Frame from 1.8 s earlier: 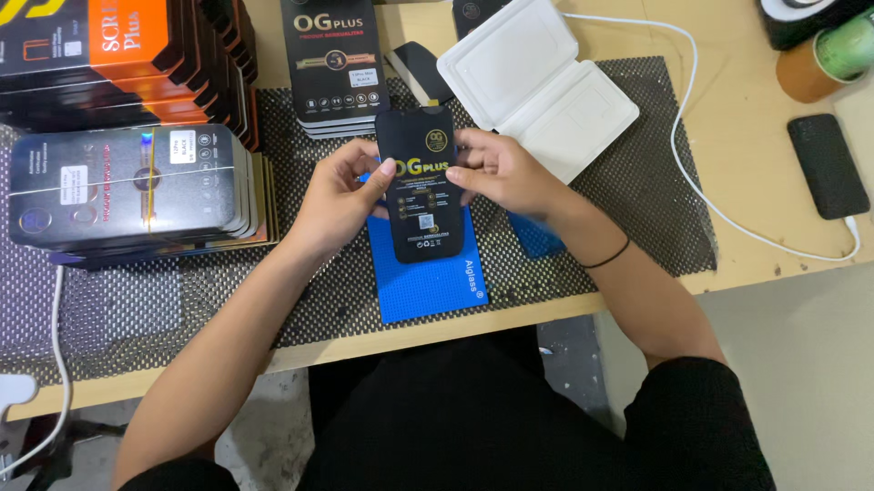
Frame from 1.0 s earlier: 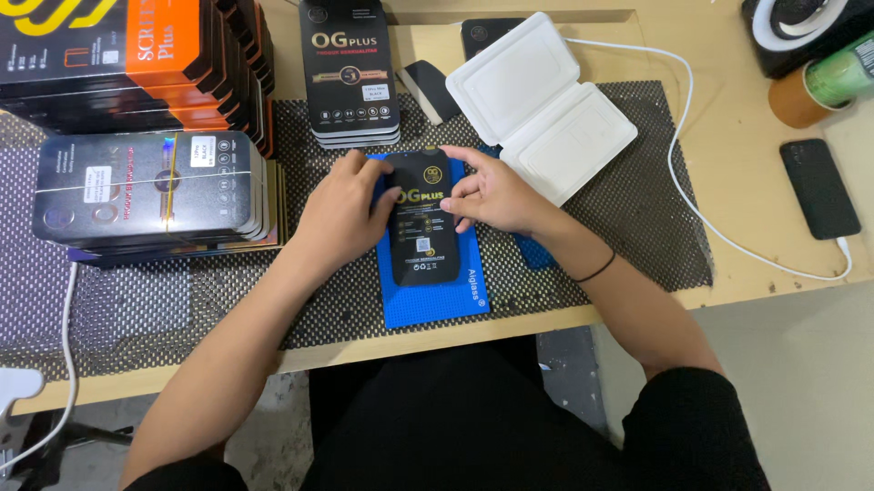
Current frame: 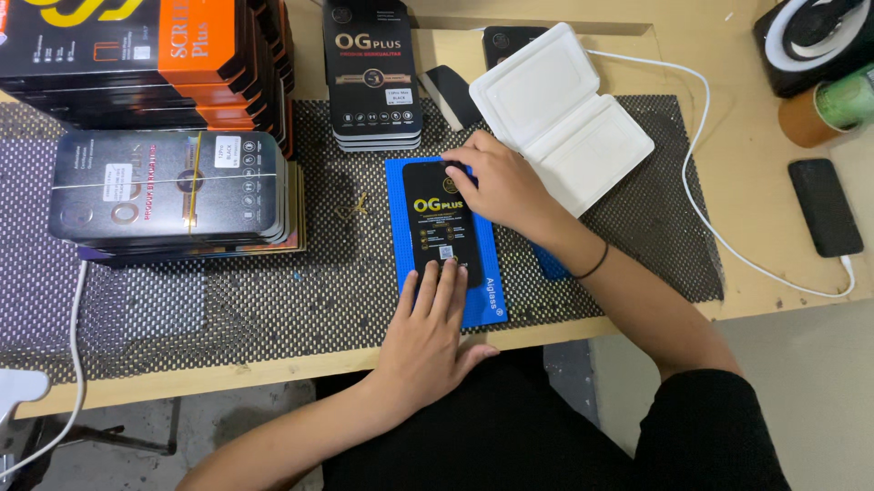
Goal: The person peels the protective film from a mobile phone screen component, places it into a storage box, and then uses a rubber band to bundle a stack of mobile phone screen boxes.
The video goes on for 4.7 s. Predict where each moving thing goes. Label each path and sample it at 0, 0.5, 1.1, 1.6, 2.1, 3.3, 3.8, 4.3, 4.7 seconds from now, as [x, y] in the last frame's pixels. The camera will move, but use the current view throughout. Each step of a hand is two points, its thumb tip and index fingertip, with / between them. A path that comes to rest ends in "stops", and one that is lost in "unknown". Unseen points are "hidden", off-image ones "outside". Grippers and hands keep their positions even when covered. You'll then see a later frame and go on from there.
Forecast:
black phone screen assembly: [442, 226] [440, 225] [439, 226] [439, 226] [441, 224] [444, 222] [452, 221] [460, 217] [451, 216]
clear OG Plus protective film: [442, 226] [440, 225] [439, 226] [437, 235] [481, 258] [477, 264] [423, 282] [402, 297] [401, 276]
left hand: [500, 351]/[465, 272] [498, 364]/[475, 279] [496, 358]/[475, 289] [496, 357]/[476, 290] [495, 353]/[474, 294] [498, 361]/[481, 297] [511, 286]/[485, 284] [405, 281]/[406, 307] [460, 296]/[428, 285]
right hand: [450, 170]/[442, 155] [449, 163]/[443, 157] [450, 166]/[450, 162] [455, 221]/[460, 217] [543, 253]/[549, 252] [517, 271]/[519, 280] [340, 328]/[342, 326] [319, 344]/[311, 326] [394, 319]/[367, 313]

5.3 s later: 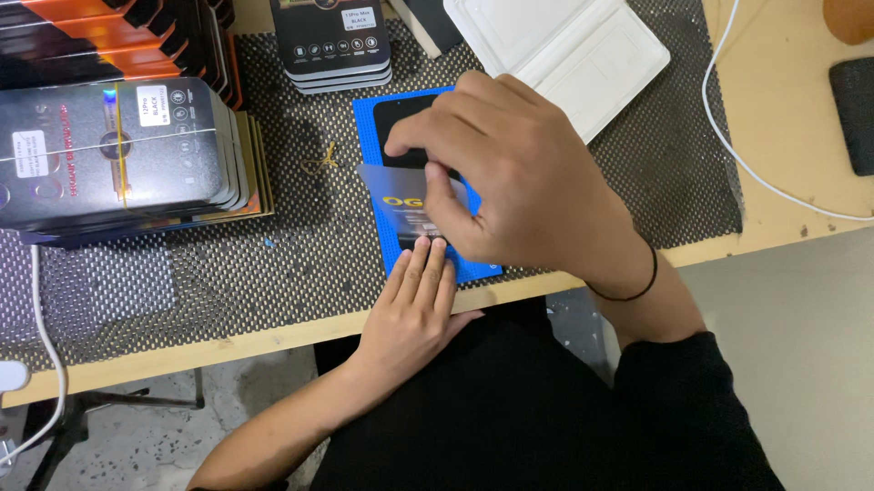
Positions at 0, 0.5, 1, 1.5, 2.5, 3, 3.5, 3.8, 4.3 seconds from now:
clear OG Plus protective film: [412, 209] [423, 193] [428, 174] [455, 176] [434, 178] [435, 175] [422, 177] stops
black squeegee with pale edge: [429, 23] [429, 23] [429, 23] [429, 23] [429, 23] [429, 23] [429, 23] [429, 23] [411, 5]
left hand: [486, 312]/[450, 259] [483, 316]/[449, 260] [486, 316]/[453, 264] [470, 287]/[454, 268] [475, 291]/[457, 277] [478, 293]/[457, 280] [489, 305]/[457, 279] [494, 314]/[456, 274] [466, 290]/[439, 261]
right hand: [437, 153]/[404, 156] [440, 118]/[404, 109] [452, 86]/[421, 75] [500, 87]/[487, 76] [463, 92]/[448, 74] [460, 82]/[447, 68] [555, 32]/[545, 24] [495, 108]/[481, 100] [411, 29]/outside

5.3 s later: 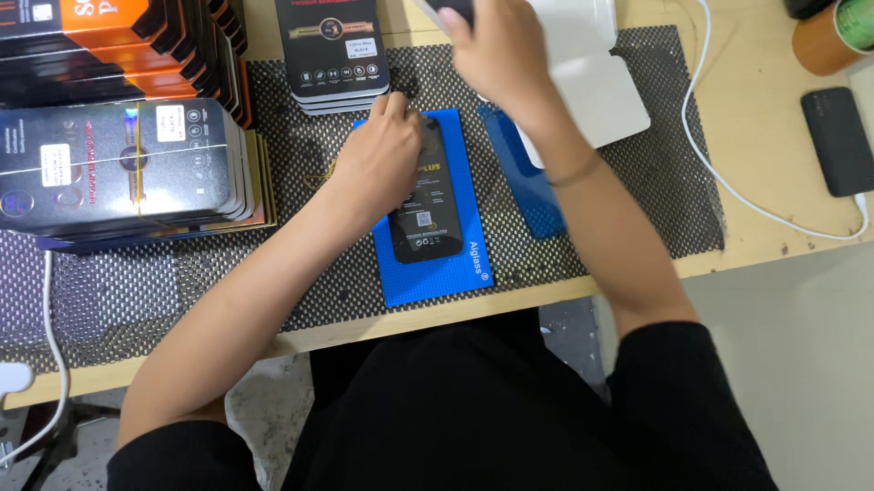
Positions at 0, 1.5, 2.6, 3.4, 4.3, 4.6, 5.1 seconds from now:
black squeegee with pale edge: [448, 12] [447, 260] [405, 213] [395, 182] [393, 137] [459, 75] [474, 102]
left hand: [404, 155]/[409, 135] [413, 125]/[421, 105] [428, 115]/[415, 114] [398, 93]/[399, 97] [350, 130]/[357, 133] [403, 152]/[371, 131] [407, 145]/[384, 117]
right hand: [447, 17]/outside [463, 251]/[447, 252] [446, 202]/[420, 205] [453, 167]/[423, 174] [430, 118]/[409, 117] [481, 92]/[464, 46] [466, 94]/[463, 63]

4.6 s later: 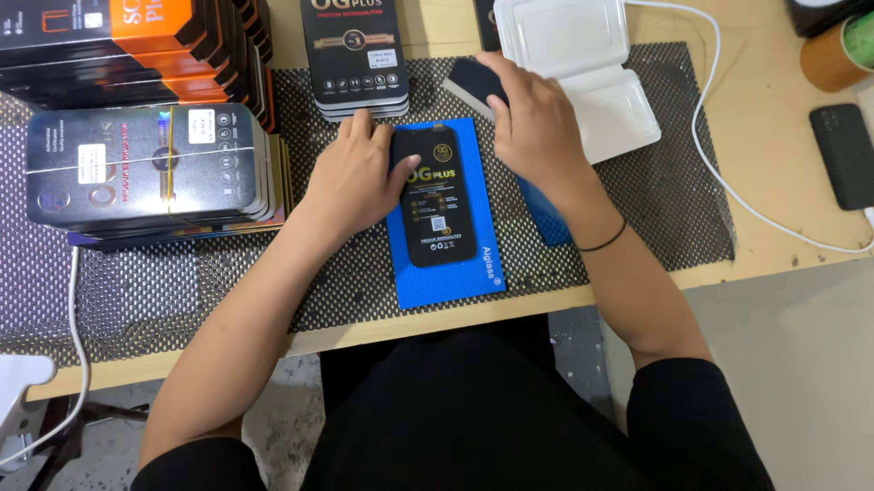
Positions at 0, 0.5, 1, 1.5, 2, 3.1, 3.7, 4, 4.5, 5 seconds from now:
black phone screen assembly: [433, 196] [439, 192] [429, 153] [456, 122] [417, 120] [401, 116] [401, 119] [421, 127] [407, 132] [399, 147]
clear OG Plus protective film: [433, 196] [439, 192] [429, 153] [456, 122] hidden hidden hidden hidden hidden hidden
black squeegee with pale edge: [477, 86] [494, 112] [520, 105] stops
left hand: [417, 159]/[386, 139] [422, 152]/[401, 125] [401, 113]/[380, 82] [475, 197]/[411, 91] [419, 136]/[438, 108] [425, 125]/[413, 122] [426, 131]/[411, 121] [430, 144]/[431, 116] [444, 146]/[415, 120] [443, 143]/[407, 122]
right hand: [493, 104]/[479, 60] [479, 105]/[477, 76] [438, 139]/[441, 168] [454, 134]/[444, 122] [450, 150]/[435, 119] [445, 146]/[447, 110] [447, 143]/[448, 110] [435, 151]/[463, 99] [466, 131]/[447, 123] [459, 131]/[440, 143]

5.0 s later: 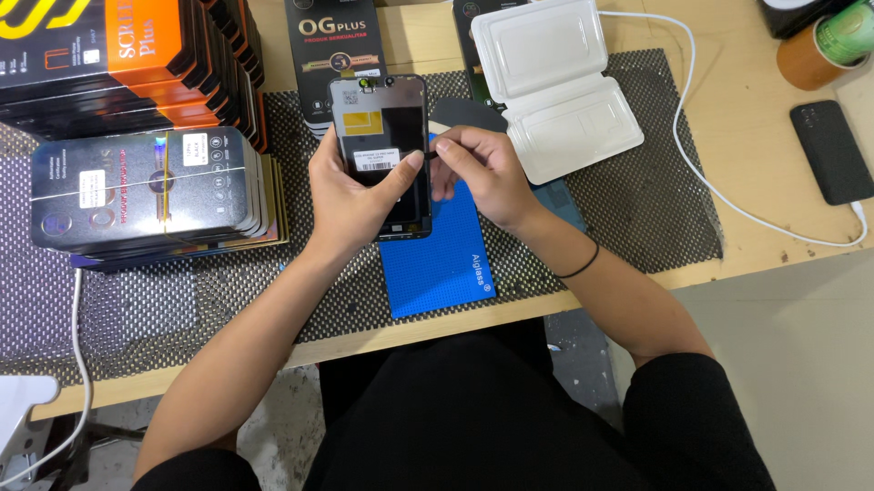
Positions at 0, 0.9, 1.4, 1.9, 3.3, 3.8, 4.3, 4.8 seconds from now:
left hand: [424, 152]/[388, 134] [422, 151]/[386, 132] [417, 148]/[380, 130] [419, 149]/[384, 115] stops
right hand: [440, 141]/[423, 153] [429, 154]/[424, 159] [433, 145]/[421, 153] [431, 151]/[425, 144] stops

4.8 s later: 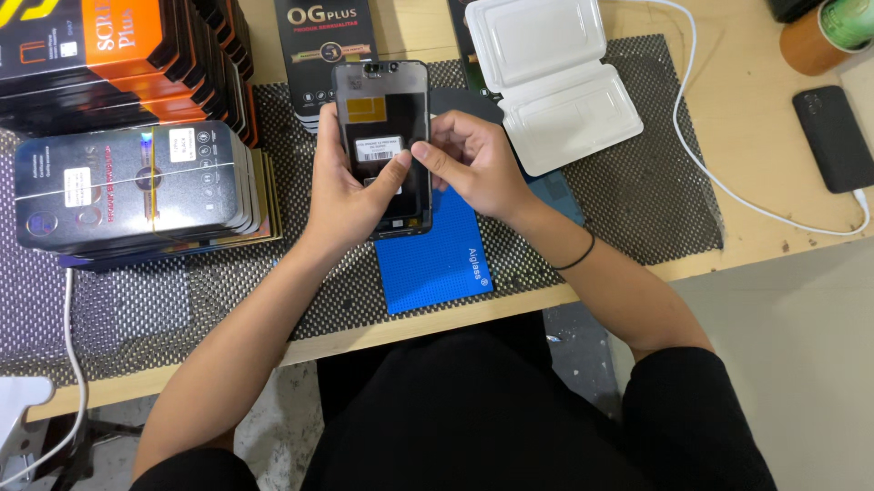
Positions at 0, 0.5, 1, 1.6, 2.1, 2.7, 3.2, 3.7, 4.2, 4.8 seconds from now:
black phone screen assembly: [382, 147] [412, 103] [319, 70] [311, 73] [242, 71] [242, 70] [439, 135] [449, 156] [430, 202] [426, 203]
clear OG Plus protective film: hidden hidden hidden hidden hidden hidden hidden [449, 156] [430, 202] [426, 203]
white clamshell storage box: [552, 78] [552, 78] [555, 69] [552, 65] [495, 46] [368, 223] [375, 234] stops
left hand: [402, 152]/[372, 110] [412, 165]/[401, 116] [344, 117]/[299, 72] [336, 113]/[295, 72] [289, 117]/[207, 78] [290, 120]/[203, 82] [415, 205]/[432, 137] [413, 204]/[431, 186] [393, 191]/[388, 149] [402, 243]/[380, 152]
right hand: [417, 147]/[417, 143] [460, 95]/[449, 97] [486, 107]/[499, 84] [502, 91]/[501, 92] [494, 110]/[486, 104] [385, 294]/[376, 281] [458, 131]/[424, 92] [462, 147]/[453, 124] [431, 188]/[431, 128] [430, 192]/[429, 126]

